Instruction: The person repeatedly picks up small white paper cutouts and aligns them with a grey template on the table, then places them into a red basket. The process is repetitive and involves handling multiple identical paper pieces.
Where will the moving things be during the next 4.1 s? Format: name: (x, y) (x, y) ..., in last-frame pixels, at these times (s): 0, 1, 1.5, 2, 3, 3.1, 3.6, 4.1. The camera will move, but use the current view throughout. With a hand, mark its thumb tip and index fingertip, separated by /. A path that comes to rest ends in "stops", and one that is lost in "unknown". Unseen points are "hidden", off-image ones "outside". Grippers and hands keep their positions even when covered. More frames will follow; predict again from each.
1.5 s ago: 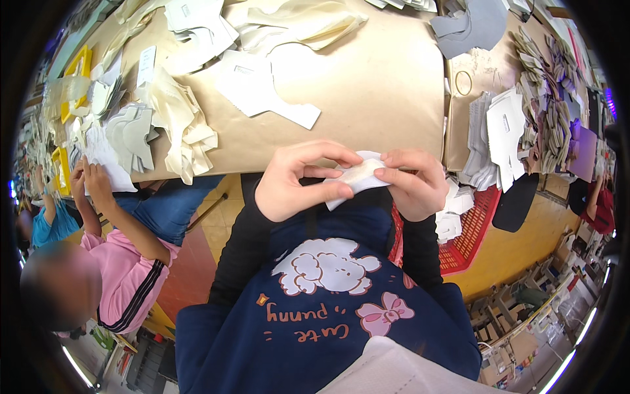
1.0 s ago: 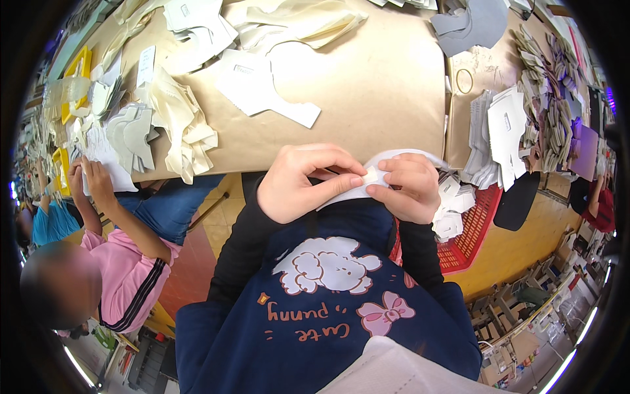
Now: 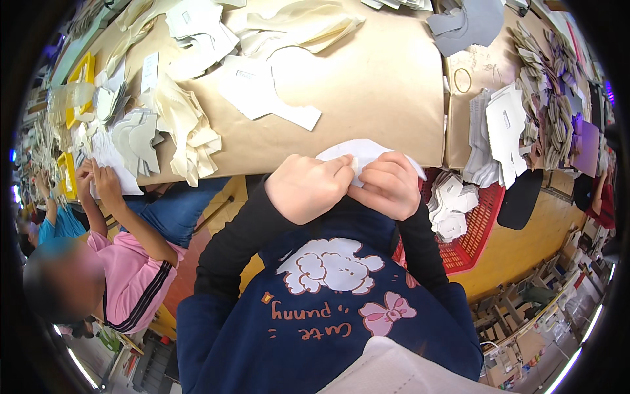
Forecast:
white cutout piece with window: (364, 158) (365, 157) (392, 176) (439, 116) (370, 123) stops
small printed logo label: (354, 165) (350, 126) (370, 109) (369, 114) (370, 106) stops
left hand: (337, 180)/(343, 170) (345, 131)/(338, 104) (358, 119)/(369, 95) (382, 161)/(378, 117) (346, 119)/(346, 110) (344, 120)/(344, 112) unknown
right hand: (362, 189)/(352, 185) (377, 178)/(373, 172) (410, 173)/(412, 164) (456, 119)/(454, 114) (390, 126)/(392, 115) stops

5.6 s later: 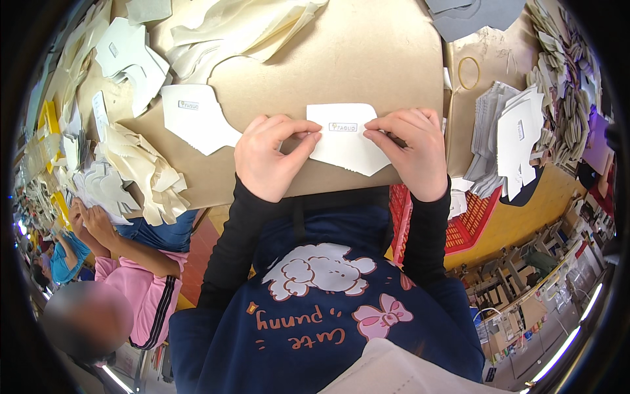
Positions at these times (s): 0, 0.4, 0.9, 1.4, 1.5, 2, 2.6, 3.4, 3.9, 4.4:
left hand: (314, 137)/(314, 130) (314, 137)/(314, 129) (312, 138)/(316, 125) (317, 134)/(319, 126) (318, 131)/(318, 126) (329, 129)/(320, 122) (326, 133)/(327, 127) (322, 159)/(337, 134) (316, 151)/(328, 129) (315, 132)/(315, 116)
right hand: (371, 135)/(374, 129) (369, 134)/(372, 125) (370, 132)/(368, 120) (371, 133)/(367, 120) (370, 133)/(367, 120) (372, 132)/(364, 119) (373, 138)/(356, 129) (374, 159)/(359, 136) (377, 159)/(354, 134) (366, 157)/(342, 133)

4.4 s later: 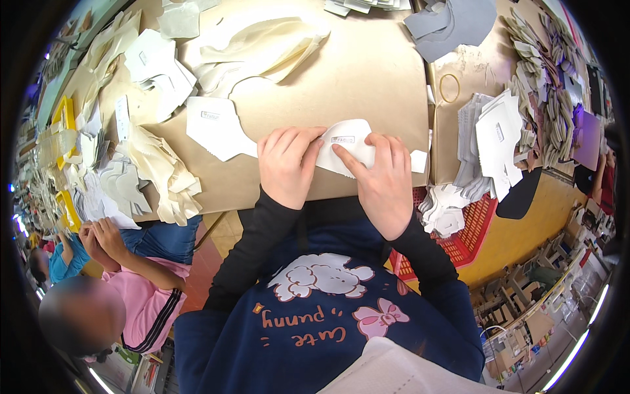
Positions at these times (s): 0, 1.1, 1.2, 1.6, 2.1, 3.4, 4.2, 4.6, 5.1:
white cutout piece with window: (345, 149) (348, 145) (347, 144) (344, 176) (338, 193) (332, 209) (330, 204) (328, 192) (360, 188)
small printed logo label: (343, 140) (344, 134) (343, 134) (341, 166) (336, 183) (330, 199) (327, 193) (326, 182) (364, 179)
left hand: (318, 146)/(319, 131) (329, 129)/(321, 108) (327, 128)/(323, 112) (318, 152)/(320, 135) (322, 189)/(303, 130) (315, 202)/(290, 155) (329, 202)/(301, 145) (312, 189)/(295, 135) (330, 187)/(338, 168)
right hand: (363, 168)/(341, 146) (379, 151)/(377, 129) (377, 149)/(377, 128) (373, 160)/(373, 156) (370, 176)/(372, 174) (348, 207)/(347, 194) (342, 203)/(337, 190) (345, 201)/(350, 192) (373, 196)/(372, 185)

